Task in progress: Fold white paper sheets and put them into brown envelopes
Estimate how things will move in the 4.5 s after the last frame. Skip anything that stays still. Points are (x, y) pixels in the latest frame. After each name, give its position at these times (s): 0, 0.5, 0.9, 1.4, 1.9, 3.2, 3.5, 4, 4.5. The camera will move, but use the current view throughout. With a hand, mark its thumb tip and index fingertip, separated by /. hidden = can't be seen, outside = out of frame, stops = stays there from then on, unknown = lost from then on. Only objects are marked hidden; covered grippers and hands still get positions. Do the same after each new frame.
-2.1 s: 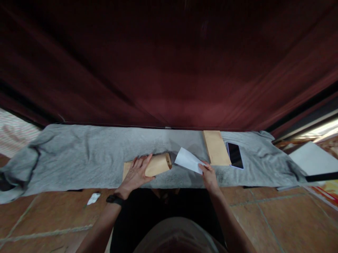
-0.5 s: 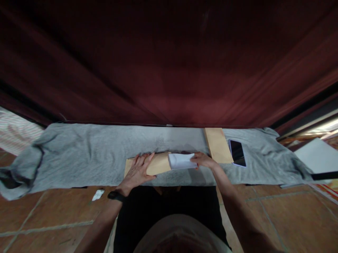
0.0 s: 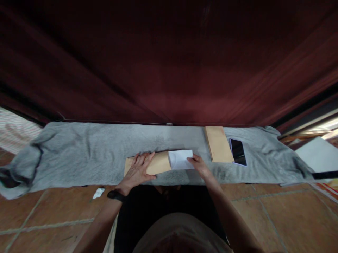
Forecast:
brown envelope: (151, 164) (152, 164) (154, 164) (154, 164) (154, 164) (157, 162) (156, 162) (157, 162) (161, 152)
left hand: (154, 175)/(154, 153) (155, 176)/(156, 153) (158, 176)/(159, 153) (158, 176)/(159, 153) (159, 175)/(159, 153) (161, 174)/(161, 153) (159, 175)/(155, 155) (155, 177)/(148, 163) (166, 163)/(166, 162)
right hand: (187, 158)/(185, 158) (183, 159)/(183, 162) (177, 161)/(176, 167) (175, 161)/(173, 164) (174, 158)/(175, 160) (174, 160)/(172, 161) (174, 159)/(172, 161) (175, 160)/(173, 161) (178, 159)/(177, 157)

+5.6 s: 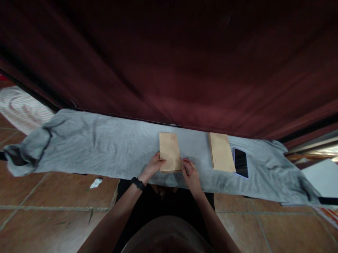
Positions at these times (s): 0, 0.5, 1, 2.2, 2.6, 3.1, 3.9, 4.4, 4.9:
left hand: (168, 162)/(166, 156) (168, 151)/(168, 145) (178, 147)/(179, 139) (175, 165)/(180, 156) (174, 176)/(179, 163) (173, 185)/(176, 170) (173, 185)/(179, 171) (173, 185)/(178, 172) (170, 188)/(173, 175)
right hand: (184, 168)/(180, 163) (176, 172)/(172, 165) (177, 171)/(172, 164) (180, 171)/(174, 166) (180, 166)/(175, 162) (164, 161)/(158, 155) (164, 147)/(161, 140) (167, 159)/(162, 153) (171, 172)/(166, 162)

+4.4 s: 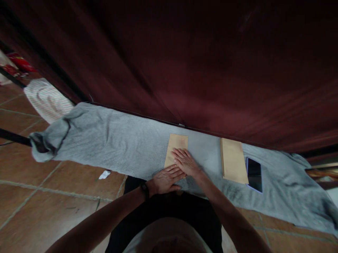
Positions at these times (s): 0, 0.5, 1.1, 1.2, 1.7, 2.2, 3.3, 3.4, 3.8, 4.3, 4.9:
left hand: (181, 190)/(186, 176) (178, 192)/(181, 178) (173, 192)/(180, 177) (171, 191)/(178, 177) (177, 185)/(181, 170) (184, 162)/(188, 155) (182, 162)/(186, 154) (181, 164)/(185, 156) (175, 176)/(180, 164) (174, 175)/(179, 166) (169, 171)/(177, 167)
right hand: (175, 161)/(171, 154) (179, 175)/(175, 165) (182, 184)/(179, 172) (182, 185)/(179, 172) (183, 186)/(179, 174) (184, 185)/(179, 175) (185, 181)/(180, 175) (185, 181)/(180, 175) (185, 178)/(181, 175) (185, 176)/(182, 174) (182, 175)/(179, 171)

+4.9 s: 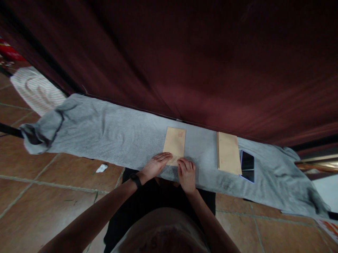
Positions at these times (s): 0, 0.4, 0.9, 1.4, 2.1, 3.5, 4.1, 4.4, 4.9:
brown envelope: (174, 146) (174, 146) (174, 145) (175, 145) (174, 147) (175, 146) (175, 146) (174, 145) (191, 145)
left hand: (166, 163)/(173, 159) (165, 165)/(171, 161) (165, 176)/(169, 162) (177, 177)/(178, 161) (181, 145)/(182, 135) (174, 174)/(176, 160) (165, 164)/(165, 155) (167, 159)/(163, 148) (178, 157)/(178, 154)
right hand: (179, 166)/(176, 163) (169, 174)/(169, 163) (177, 175)/(178, 163) (177, 176)/(179, 164) (178, 175)/(179, 163) (178, 175)/(180, 164) (178, 174)/(180, 163) (178, 173)/(180, 163) (187, 161)/(180, 164)

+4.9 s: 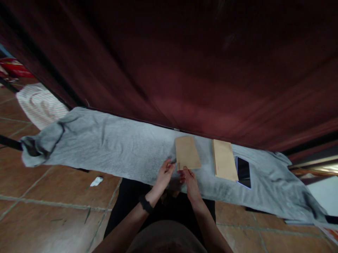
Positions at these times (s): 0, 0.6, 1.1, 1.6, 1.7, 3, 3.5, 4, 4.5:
brown envelope: (187, 153) (180, 156) stops
left hand: (176, 164)/(175, 161) (172, 171)/(170, 177) (172, 168)/(169, 171) (186, 151)/(187, 144) (187, 150)/(188, 144) (187, 176)/(192, 167) (184, 193)/(189, 176) (178, 196)/(182, 179) (172, 194)/(175, 178)
right hand: (185, 168)/(178, 172) (184, 178)/(178, 178) (186, 185)/(182, 175) (189, 185)/(183, 178) (188, 185)/(183, 178) (189, 185)/(184, 180) (189, 184)/(185, 180) (183, 187)/(182, 175) (187, 188)/(186, 176)

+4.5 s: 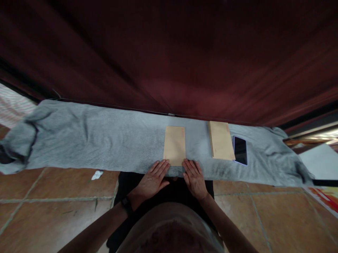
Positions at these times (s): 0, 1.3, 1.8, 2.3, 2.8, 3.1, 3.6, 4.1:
left hand: (170, 182)/(172, 166) (182, 176)/(183, 161) (182, 149)/(183, 139) (184, 140)/(184, 132) (182, 163)/(186, 154) (180, 174)/(182, 160) (178, 172)/(178, 159) (169, 162)/(168, 153)
right hand: (184, 174)/(182, 163) (186, 174)/(182, 164) (185, 173)/(182, 164) (185, 172)/(182, 163) (186, 173)/(183, 163) (188, 168)/(185, 161) (186, 162)/(184, 160) (187, 161)/(187, 161)

